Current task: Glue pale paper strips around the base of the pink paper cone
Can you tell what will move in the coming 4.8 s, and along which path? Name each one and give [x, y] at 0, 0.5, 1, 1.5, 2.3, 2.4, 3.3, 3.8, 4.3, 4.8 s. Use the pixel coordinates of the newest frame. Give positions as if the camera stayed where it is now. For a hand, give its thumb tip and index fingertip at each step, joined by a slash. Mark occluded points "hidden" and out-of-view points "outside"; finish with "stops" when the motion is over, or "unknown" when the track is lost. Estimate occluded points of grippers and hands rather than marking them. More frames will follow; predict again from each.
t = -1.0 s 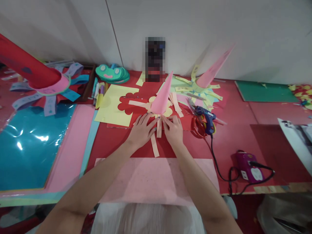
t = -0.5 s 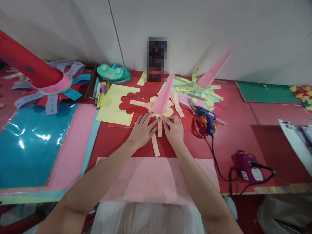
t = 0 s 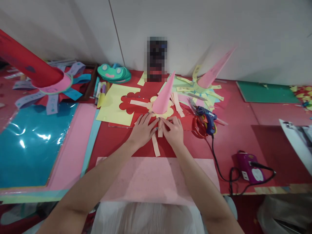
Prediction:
left hand: [155, 127]/[158, 119] [155, 127]/[158, 119] [153, 125]/[157, 117] [156, 128]/[160, 123] [156, 129]/[161, 126] stops

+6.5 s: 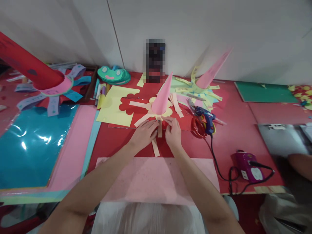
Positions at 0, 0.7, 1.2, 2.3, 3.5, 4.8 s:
left hand: [154, 130]/[160, 126] [154, 130]/[160, 127] [154, 130]/[159, 127] [149, 124]/[155, 120] [155, 129]/[157, 119] [154, 127]/[157, 117]
right hand: [171, 127]/[164, 120] [165, 125]/[161, 119] [162, 125]/[159, 117] [167, 128]/[158, 122] [169, 125]/[164, 116] [174, 125]/[172, 116]

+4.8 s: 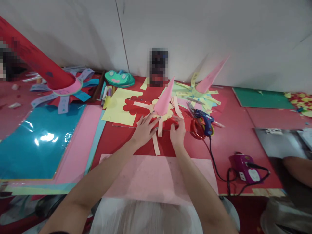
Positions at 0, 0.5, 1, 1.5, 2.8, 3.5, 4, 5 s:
pink paper cone with yellow flower base: [164, 102] [169, 97] [167, 99] [162, 101] stops
blue hot glue gun: [205, 119] [205, 119] [205, 119] [205, 119] [205, 119] [205, 119] [204, 118] [177, 118]
pale paper strip: [160, 129] [161, 129] [155, 122] hidden [147, 115] [137, 118] [137, 118] hidden
left hand: [155, 127]/[159, 118] [175, 93]/[171, 86] [173, 84]/[173, 76] [174, 86]/[177, 80] [152, 116]/[152, 118] [157, 123]/[156, 124] [152, 119]/[155, 119] [150, 118]/[152, 117]
right hand: [174, 125]/[172, 117] [177, 125]/[176, 120] [179, 125]/[177, 120] [178, 125]/[176, 119] [172, 123]/[168, 120] [177, 120]/[174, 120] [208, 121]/[209, 124] [173, 124]/[181, 121]

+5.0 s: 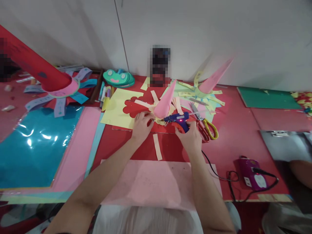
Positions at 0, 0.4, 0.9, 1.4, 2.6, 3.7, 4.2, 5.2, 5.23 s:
blue hot glue gun: [179, 120] [179, 119] [179, 119] [180, 119] [183, 121] [181, 120] [184, 120] [196, 114] [197, 113]
right hand: [176, 127]/[184, 124] [179, 128]/[184, 123] [179, 128]/[184, 122] [181, 128]/[185, 122] [180, 128]/[187, 125] [181, 129]/[185, 123] [184, 129]/[188, 124] [198, 119]/[197, 124] [200, 119]/[199, 124]

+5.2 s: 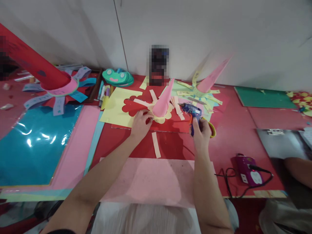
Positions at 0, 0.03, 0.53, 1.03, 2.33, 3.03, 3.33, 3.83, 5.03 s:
blue hot glue gun: [193, 112] [195, 111] [196, 112] [212, 118] stops
pale paper strip: hidden hidden hidden hidden hidden hidden [177, 100] [188, 113] [160, 126]
left hand: [150, 119]/[153, 119] [150, 119]/[153, 119] [150, 119]/[153, 118] [150, 119]/[153, 118] [167, 144]/[162, 145] [161, 125]/[167, 123] [161, 125]/[166, 123] [160, 120]/[163, 119] [159, 120]/[157, 111]
right hand: [196, 117]/[195, 122] [197, 117]/[197, 122] [202, 120]/[201, 121] [216, 121]/[214, 126] [180, 101]/[179, 99] [175, 100]/[173, 98] [176, 98]/[176, 97] [188, 113]/[188, 115] [161, 133]/[166, 135]

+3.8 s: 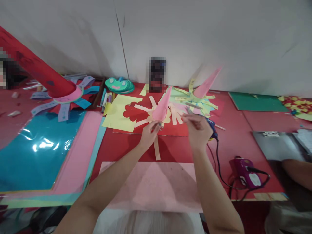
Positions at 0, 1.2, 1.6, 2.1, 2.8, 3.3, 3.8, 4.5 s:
pale paper strip: [186, 117] [160, 130] [160, 131] [162, 130] [163, 129] [167, 124] [163, 129] [162, 131]
left hand: [159, 124]/[162, 124] [158, 124]/[156, 116] [157, 126]/[161, 116] [155, 125]/[157, 118] [155, 126]/[156, 119] [153, 126]/[157, 121] [154, 126]/[157, 121] [159, 129]/[161, 123]
right hand: [186, 117]/[186, 119] [161, 137]/[166, 138] [161, 137]/[166, 139] [163, 136]/[168, 138] [167, 134]/[171, 135] [169, 133]/[173, 134] [165, 135]/[168, 136] [163, 136]/[167, 136]

